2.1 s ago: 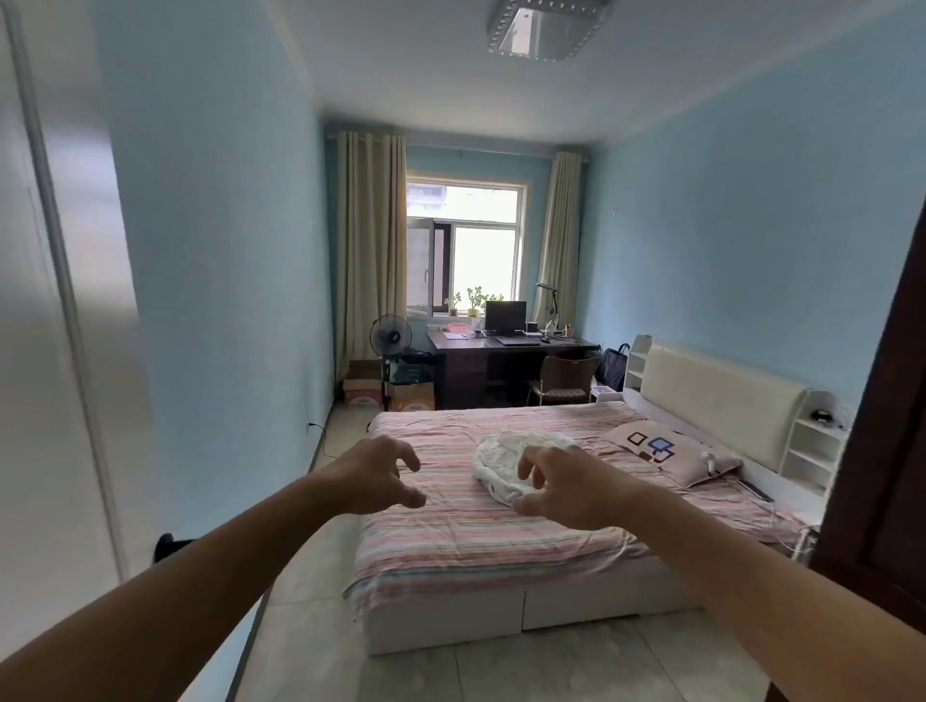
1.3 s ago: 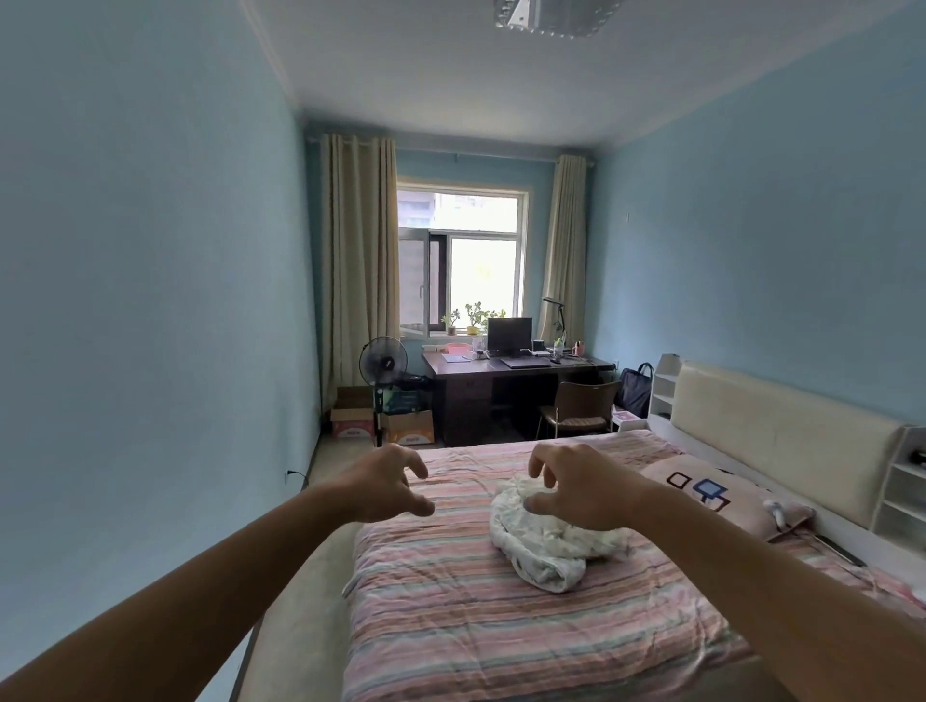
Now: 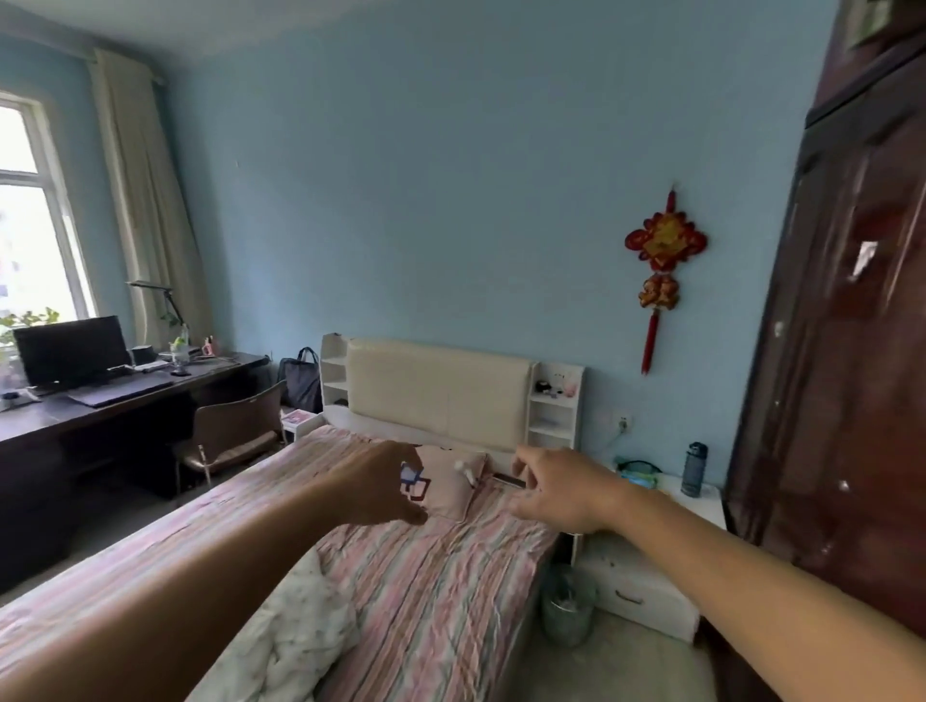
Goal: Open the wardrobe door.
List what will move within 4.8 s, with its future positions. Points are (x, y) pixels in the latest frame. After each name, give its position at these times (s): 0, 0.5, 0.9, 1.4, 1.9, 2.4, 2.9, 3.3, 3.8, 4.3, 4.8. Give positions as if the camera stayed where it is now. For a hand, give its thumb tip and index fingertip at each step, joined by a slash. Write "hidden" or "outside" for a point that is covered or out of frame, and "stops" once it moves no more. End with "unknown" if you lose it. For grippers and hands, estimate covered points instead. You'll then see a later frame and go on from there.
plain red-brown wardrobe door: hidden hidden hidden hidden (772, 292) (772, 292) (824, 293) (828, 304) (776, 306) (793, 354) (856, 417)
left hand: (433, 514)/(425, 467) (548, 424)/(542, 400) (587, 386)/(585, 370) (637, 359)/(640, 348) (720, 366)/(728, 356) (792, 384)/(817, 378) (824, 435)/(868, 427) (818, 438)/(827, 436) (723, 446)/(745, 441) (657, 465)/(721, 486) (653, 525)/(729, 532)
right hand: (502, 503)/(508, 468) (589, 416)/(592, 398) (622, 382)/(628, 371) (663, 354)/(670, 346) (731, 349)/(742, 341) (793, 367)/(812, 362) (850, 391)/(867, 386) (829, 387)/(845, 384) (730, 368)/(748, 391) (687, 430)/(704, 424) (691, 468)/(725, 468)

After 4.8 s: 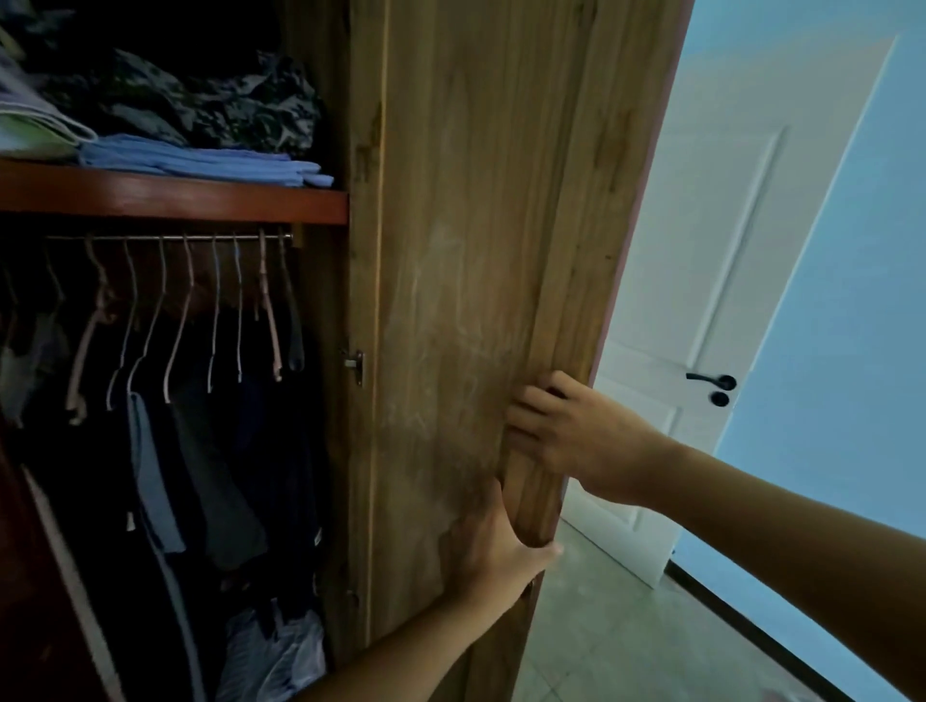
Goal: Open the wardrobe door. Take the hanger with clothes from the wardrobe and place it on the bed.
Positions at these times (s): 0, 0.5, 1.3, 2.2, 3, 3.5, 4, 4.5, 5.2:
plain red-brown wardrobe door: (477, 326) (485, 319) (437, 308) stops
red-brown wardrobe door with anime sticker: (29, 608) (29, 608) outside outside hidden hidden hidden hidden hidden
left hand: (568, 537)/(507, 484) (462, 533)/(451, 492) outside/(9, 322) outside unknown
right hand: (565, 448)/(531, 432) (503, 496)/(453, 425) (15, 465)/(87, 399) outside unknown

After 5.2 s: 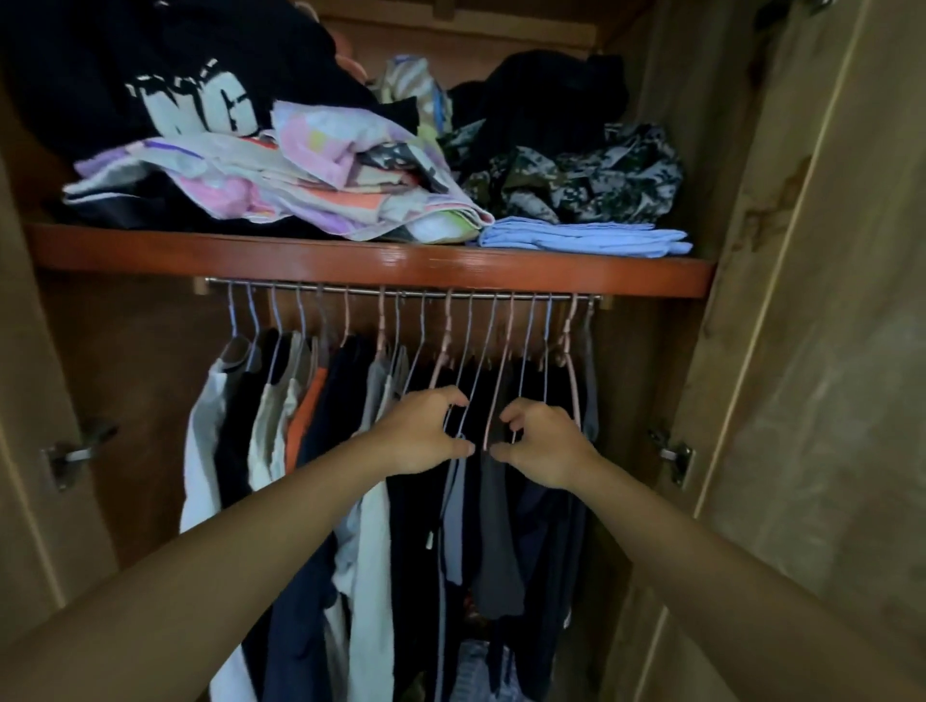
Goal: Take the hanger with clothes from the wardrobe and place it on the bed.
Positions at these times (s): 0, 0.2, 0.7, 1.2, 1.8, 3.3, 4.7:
translucent hanger with black garment: (592, 434) (592, 434) (592, 434) (577, 417) (591, 424) (602, 491) hidden
left hand: (476, 446)/(466, 395) (510, 423)/(504, 381) (531, 385)/(533, 358) (534, 380)/(534, 363) (525, 374)/(525, 353) (621, 422)/(636, 377) unknown
right hand: (488, 444)/(500, 415) (522, 425)/(535, 398) (568, 382)/(571, 387) (578, 362)/(596, 367) (590, 376)/(596, 385) (688, 465)/(668, 482) unknown

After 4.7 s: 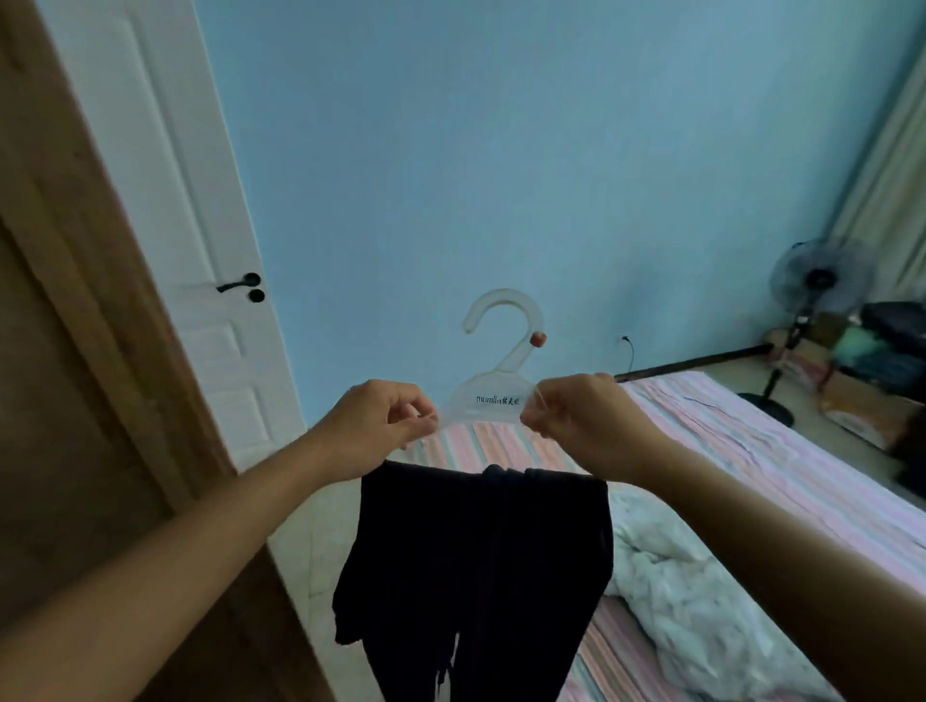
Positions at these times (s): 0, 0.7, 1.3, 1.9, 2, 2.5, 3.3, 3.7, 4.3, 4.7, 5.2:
translucent hanger with black garment: (480, 514) (530, 628) (580, 669) (646, 624) (649, 623) (668, 629) (639, 612) (639, 612) (639, 612) (639, 612) hidden
left hand: (436, 423)/(434, 427) (505, 518)/(502, 514) (579, 562)/(581, 559) (641, 550)/(646, 549) (644, 553)/(651, 543) (670, 597)/(681, 558) (677, 538)/(682, 513) (641, 483)/(651, 453) (516, 469)/(537, 415) (394, 398)/(396, 335) (87, 438)/(61, 367)
right hand: (525, 410)/(545, 430) (601, 559)/(616, 575) (653, 607)/(675, 634) (693, 583)/(713, 595) (700, 583)/(714, 598) (718, 577)/(730, 588) (689, 540)/(693, 528) (658, 492)/(662, 476) (527, 468)/(545, 433) (386, 392)/(392, 343) (112, 413)/(96, 368)

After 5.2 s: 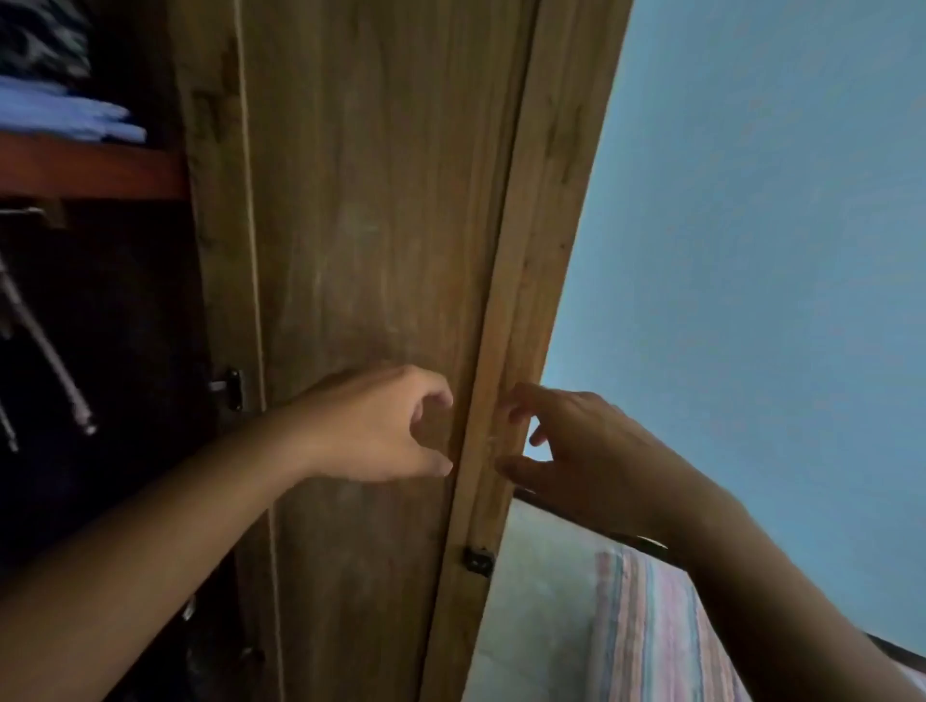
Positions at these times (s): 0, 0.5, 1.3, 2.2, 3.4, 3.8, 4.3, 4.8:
pink hanger with dark trousers: (80, 449) (80, 449) (80, 449) (90, 439) (105, 477) (188, 526) (461, 667) outside
left hand: (462, 465)/(465, 395) (196, 390)/(218, 358) (4, 394)/(18, 358) outside (97, 345)/(109, 328) (200, 372)/(195, 382) (461, 477)/(463, 474) (722, 617)/(724, 603)
right hand: (486, 455)/(487, 408) (262, 395)/(280, 368) (46, 381)/(76, 383) (75, 332)/(75, 339) (177, 367)/(178, 407) (312, 401)/(310, 425) (555, 500)/(553, 507) (875, 695)/outside

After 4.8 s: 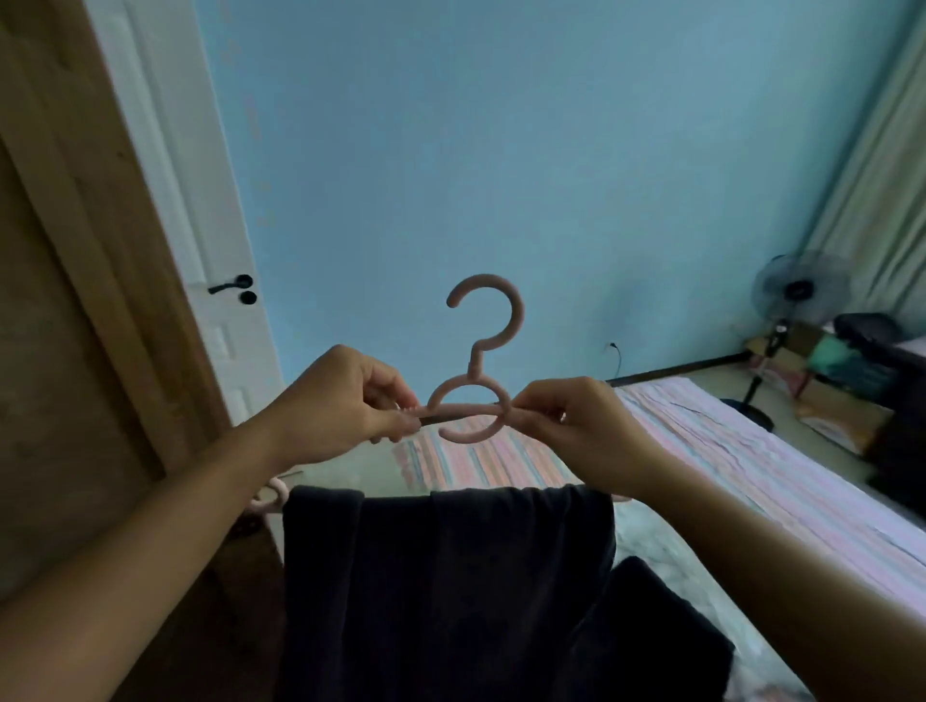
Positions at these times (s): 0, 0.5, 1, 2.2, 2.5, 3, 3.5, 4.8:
pink hanger with dark trousers: (449, 550) (524, 613) (573, 677) (670, 620) (668, 632) (669, 614) (667, 549) hidden
left hand: (421, 425)/(418, 415) (524, 475)/(524, 472) (592, 540)/(590, 539) (665, 575)/(676, 541) (659, 594)/(673, 557) (675, 560)/(677, 542) (666, 480)/(666, 459) (200, 455)/(189, 410)
right hand: (503, 412)/(510, 428) (613, 514)/(612, 525) (669, 592)/(669, 606) (724, 586)/(719, 581) (721, 586)/(713, 584) (716, 576)/(714, 570) (690, 499)/(689, 488) (200, 443)/(193, 404)

